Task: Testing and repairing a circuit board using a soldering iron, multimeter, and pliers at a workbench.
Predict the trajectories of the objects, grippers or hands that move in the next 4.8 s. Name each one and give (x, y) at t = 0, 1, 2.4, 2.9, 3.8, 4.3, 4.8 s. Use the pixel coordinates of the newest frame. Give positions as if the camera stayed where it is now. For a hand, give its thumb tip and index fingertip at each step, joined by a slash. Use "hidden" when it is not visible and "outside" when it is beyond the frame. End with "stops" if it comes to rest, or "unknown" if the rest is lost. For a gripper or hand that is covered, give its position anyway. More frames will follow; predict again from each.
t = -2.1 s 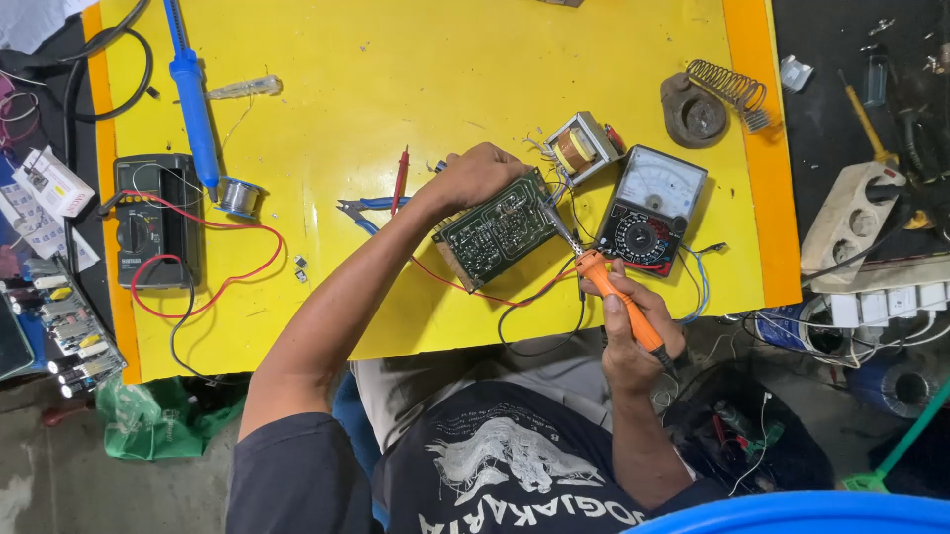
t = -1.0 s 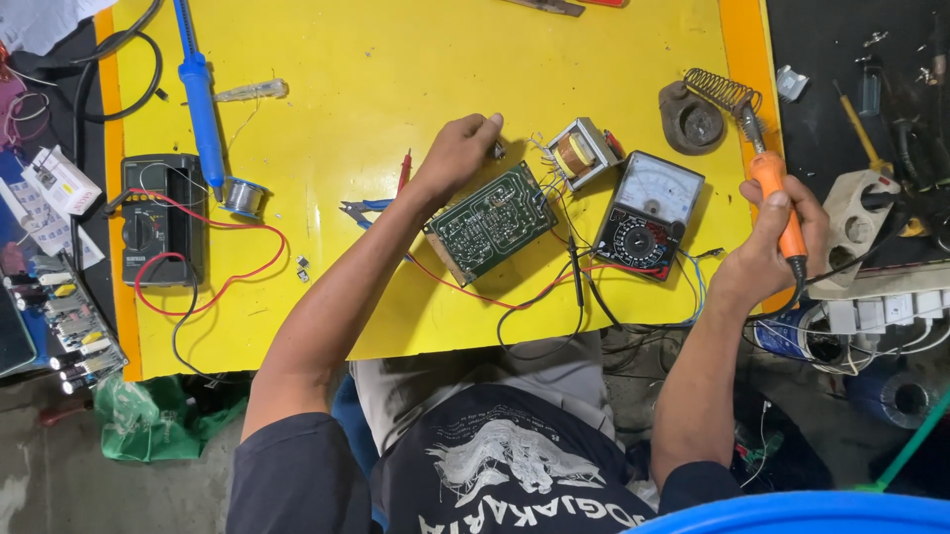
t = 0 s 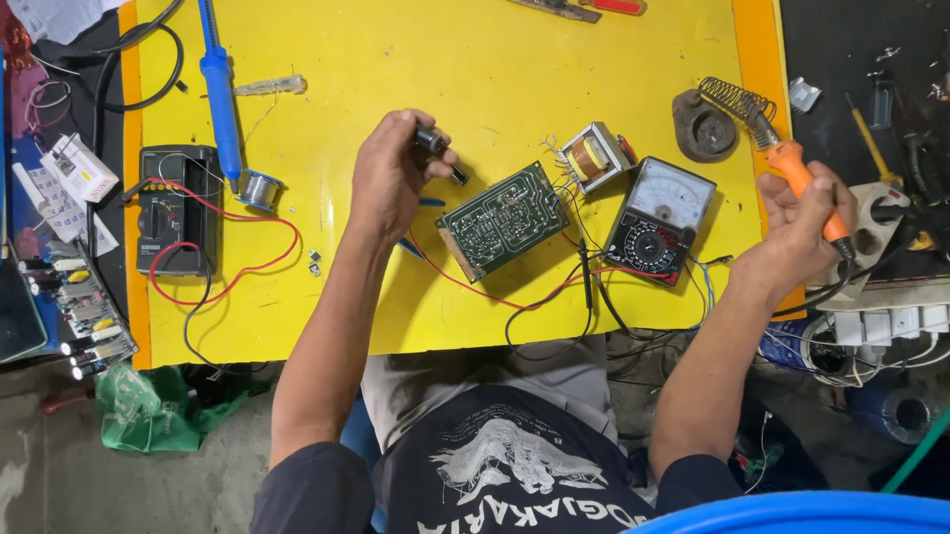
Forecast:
orange soldering iron: (791, 168) (762, 188) stops
green circuit board: (503, 221) (503, 220) (512, 194) stops
black cylindrical capacitor: (429, 139) (429, 262) (386, 277) hidden hidden (503, 289) (489, 283)
red analog multimeter probe: (418, 178) (418, 178) (418, 178) (418, 178) (551, 277) (537, 283) (521, 285)
black analog multimeter probe: (585, 271) (585, 271) (593, 315) (553, 324) (551, 302) (537, 308) (540, 307)
left hand: (411, 113)/(431, 124) (459, 247)/(454, 242) (406, 277)/(403, 254) (427, 236)/(411, 238) (462, 313)/(477, 290) (498, 284)/(507, 271) (479, 280)/(500, 267)
right hand: (825, 184)/(816, 173) (774, 223)/(731, 205) (590, 329)/(602, 299) (542, 321)/(542, 301) (529, 292)/(519, 292) (508, 296)/(508, 282) (522, 304)/(519, 283)

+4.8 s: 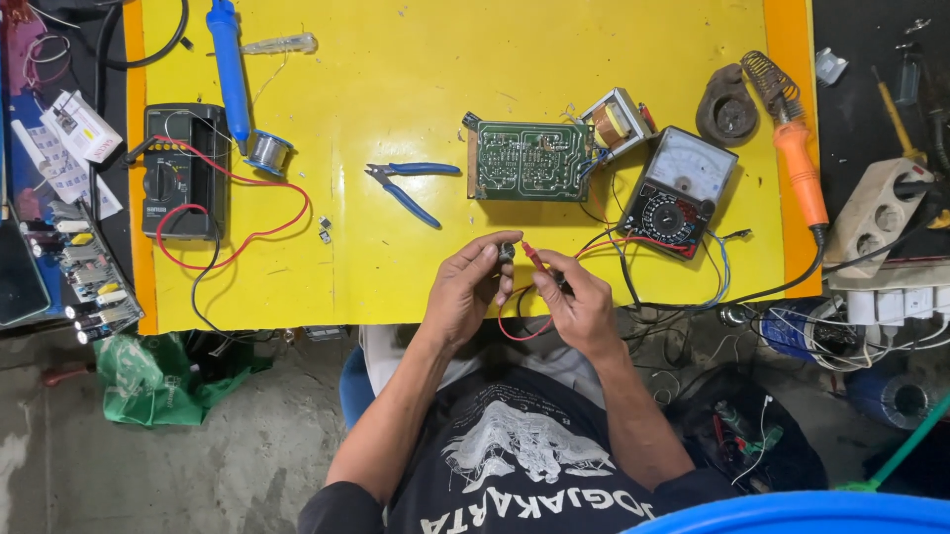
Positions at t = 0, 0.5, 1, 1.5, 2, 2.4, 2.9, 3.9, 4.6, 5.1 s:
black cylindrical capacitor: (505, 252) (511, 255) (514, 258) (510, 253) (517, 236) (516, 228) stops
left hand: (495, 249)/(516, 236) (502, 254)/(521, 243) (511, 263)/(521, 249) (518, 261)/(526, 247) (517, 244)/(525, 231) (516, 235)/(524, 222) stops
right hand: (538, 274)/(536, 253) (541, 274)/(535, 255) (538, 279)/(531, 262) (549, 265)/(536, 234) (540, 249)/(530, 217) (539, 241)/(528, 210) (532, 239)/(525, 214) stops

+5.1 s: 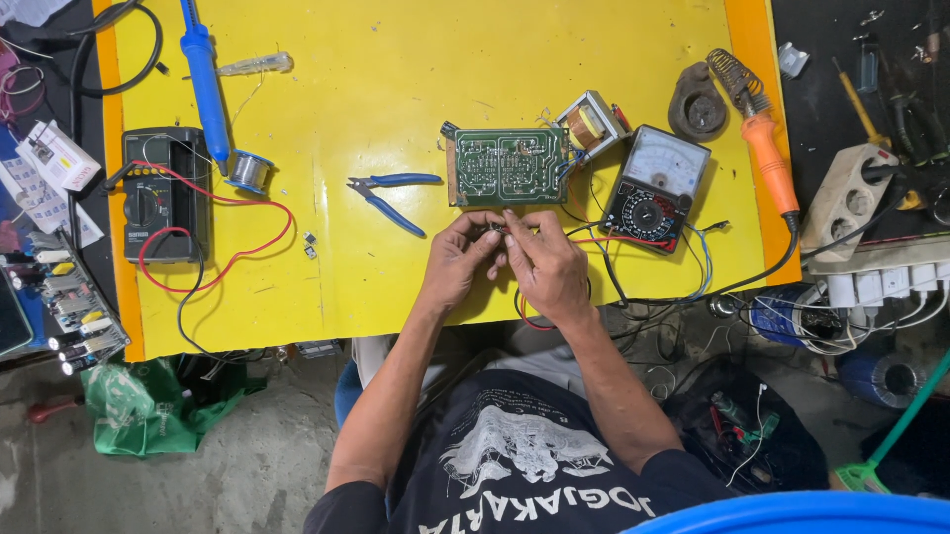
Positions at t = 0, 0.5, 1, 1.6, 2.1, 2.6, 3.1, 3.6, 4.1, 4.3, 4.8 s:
black cylindrical capacitor: (496, 228) (497, 227) (382, 232) hidden hidden hidden hidden hidden hidden hidden hidden
dark gray digital multimeter: (166, 194) (166, 194) (166, 194) (163, 195) outside (177, 90) outside outside outside outside (224, 159)
blue-handled cutting pliers: (384, 191) (384, 191) (384, 191) (384, 191) (384, 191) (384, 191) (379, 180) (343, 148) (331, 141) (319, 143) (281, 142)
solder wire spool: (249, 172) (249, 172) (249, 172) (249, 172) (249, 172) (249, 172) (262, 183) (239, 160) (217, 138) stops
left hand: (497, 234)/(502, 222) (498, 233)/(501, 218) (400, 232)/(392, 213) (179, 211)/(107, 224) outside (172, 142)/(84, 144) outside unknown
right hand: (513, 238)/(504, 216) (508, 240)/(508, 214) (499, 240)/(511, 225) (502, 236)/(507, 226) (502, 234)/(505, 227) (513, 233)/(520, 219) (393, 216)/(385, 203) (308, 268)/(300, 257) (317, 196)/(325, 178) (322, 187)/(328, 144) (364, 310)/(328, 352)

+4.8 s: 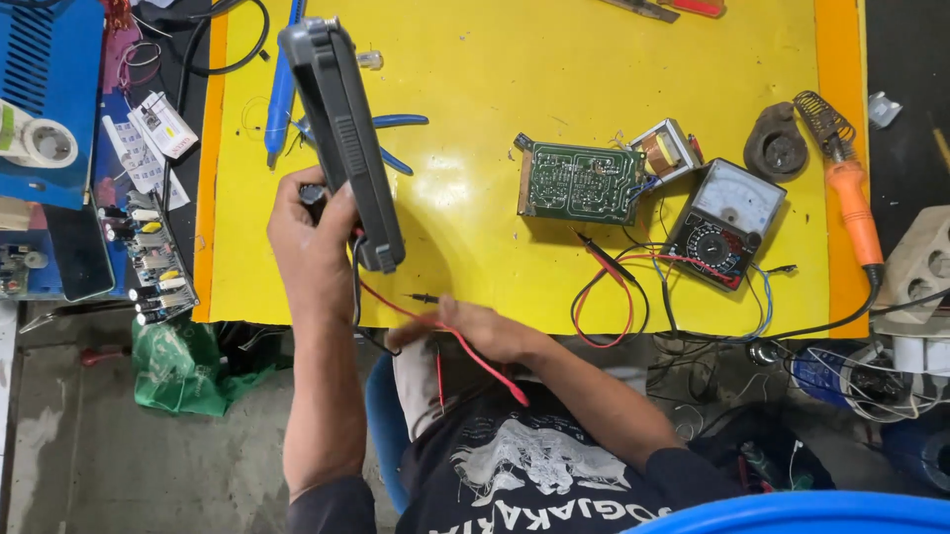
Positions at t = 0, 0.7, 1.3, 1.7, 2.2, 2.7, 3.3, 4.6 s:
black cylindrical capacitor: hidden hidden hidden hidden hidden (406, 370) (329, 188) (340, 189)
red analog multimeter probe: (601, 260) (601, 260) (601, 260) (601, 260) (601, 260) (589, 255) (597, 280) (589, 303)
black analog multimeter probe: (607, 258) (607, 258) (607, 258) (607, 258) (607, 258) (595, 256) (608, 292) (601, 311)
dark gray digital multimeter: (341, 141) (466, 185) (475, 186) stops
left hand: (356, 187)/(338, 179) (483, 200)/(430, 206) (548, 385)/(549, 353) (528, 360)/(536, 357) (494, 348)/(508, 356) (434, 367)/(438, 359) (342, 196)/(313, 155) (335, 162)/(334, 157)
right hand: (434, 299)/(389, 335) (558, 437)/(528, 431) (601, 320)/(586, 323) (542, 395)/(500, 330) (535, 380)/(536, 369) (587, 263)/(602, 247) (600, 289)/(605, 282) (593, 315)/(595, 307)

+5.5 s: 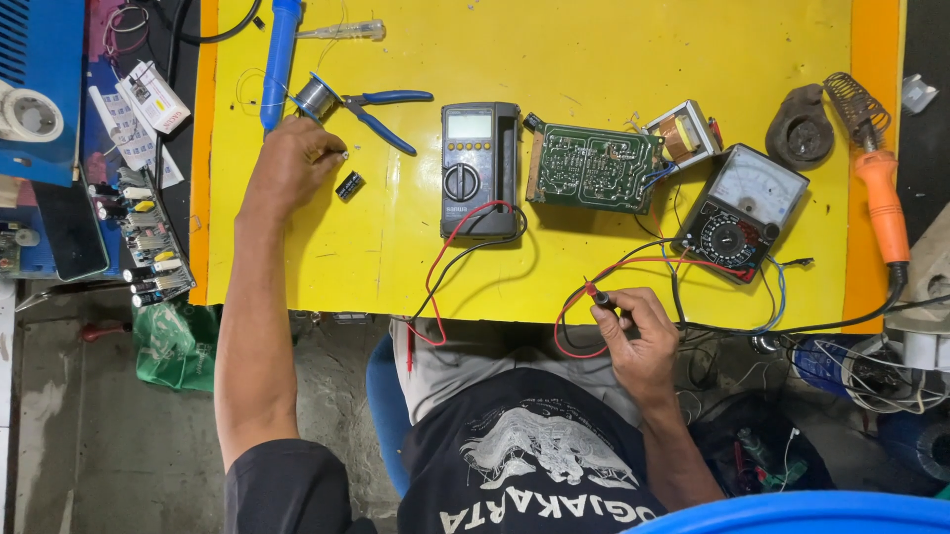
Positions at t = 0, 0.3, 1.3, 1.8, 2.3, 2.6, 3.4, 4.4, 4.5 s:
red analog multimeter probe: (597, 294) (619, 284) (551, 307) (554, 291) (502, 300) (493, 300) (498, 303) (503, 263) (501, 261)
black analog multimeter probe: (607, 303) (631, 294) (560, 303) (569, 292) (593, 258) (584, 251) (564, 248) (564, 230) (580, 228)
left hand: (340, 159)/(345, 147) (353, 170)/(355, 164) (549, 328)/(564, 308) (555, 308)/(563, 294) (509, 296)/(504, 284) (504, 298)/(499, 292) (510, 300)/(508, 296) (516, 263)/(517, 258) (516, 262)/(519, 256)
right hand: (599, 307)/(601, 301) (619, 299)/(622, 296) (564, 326)/(563, 330) (574, 304)/(569, 310) (591, 268)/(596, 249) (582, 255)/(579, 242) (567, 254)/(565, 247) (569, 229)/(565, 225) (582, 228)/(578, 222)

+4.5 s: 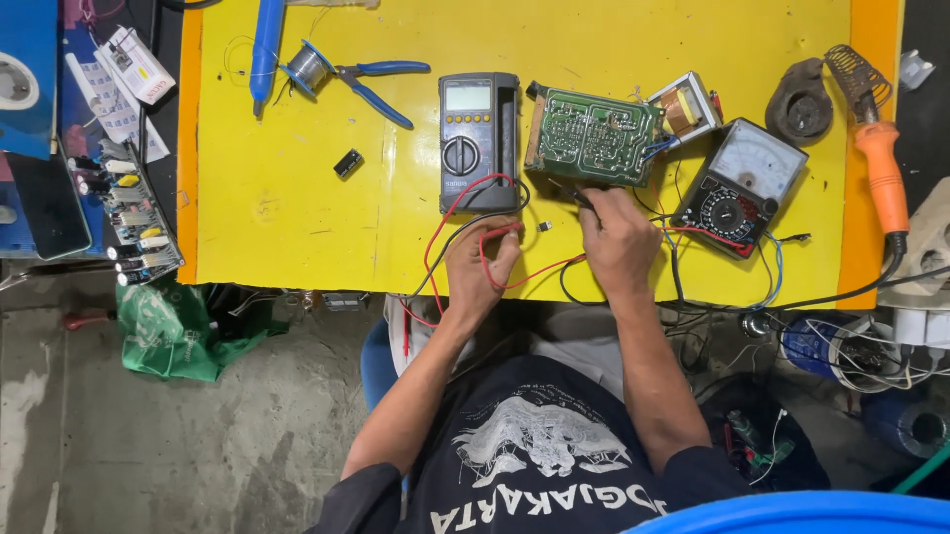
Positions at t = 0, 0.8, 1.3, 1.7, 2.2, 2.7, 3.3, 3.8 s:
green circuit board: (595, 136) (601, 90) stops
red analog multimeter probe: (503, 230) (506, 208) (523, 209) (529, 209) stops
black analog multimeter probe: (582, 199) (610, 208) (607, 232) (595, 228) stops
small transistor: (582, 187) (582, 187) (582, 187) (582, 187) (575, 168) stops
left hand: (516, 235)/(519, 229) (522, 218)/(521, 204) (541, 206)/(540, 196) (545, 208)/(543, 198) stops
right hand: (582, 202)/(577, 196) (619, 222)/(629, 186) (585, 222)/(596, 207) (572, 214)/(572, 201) stops

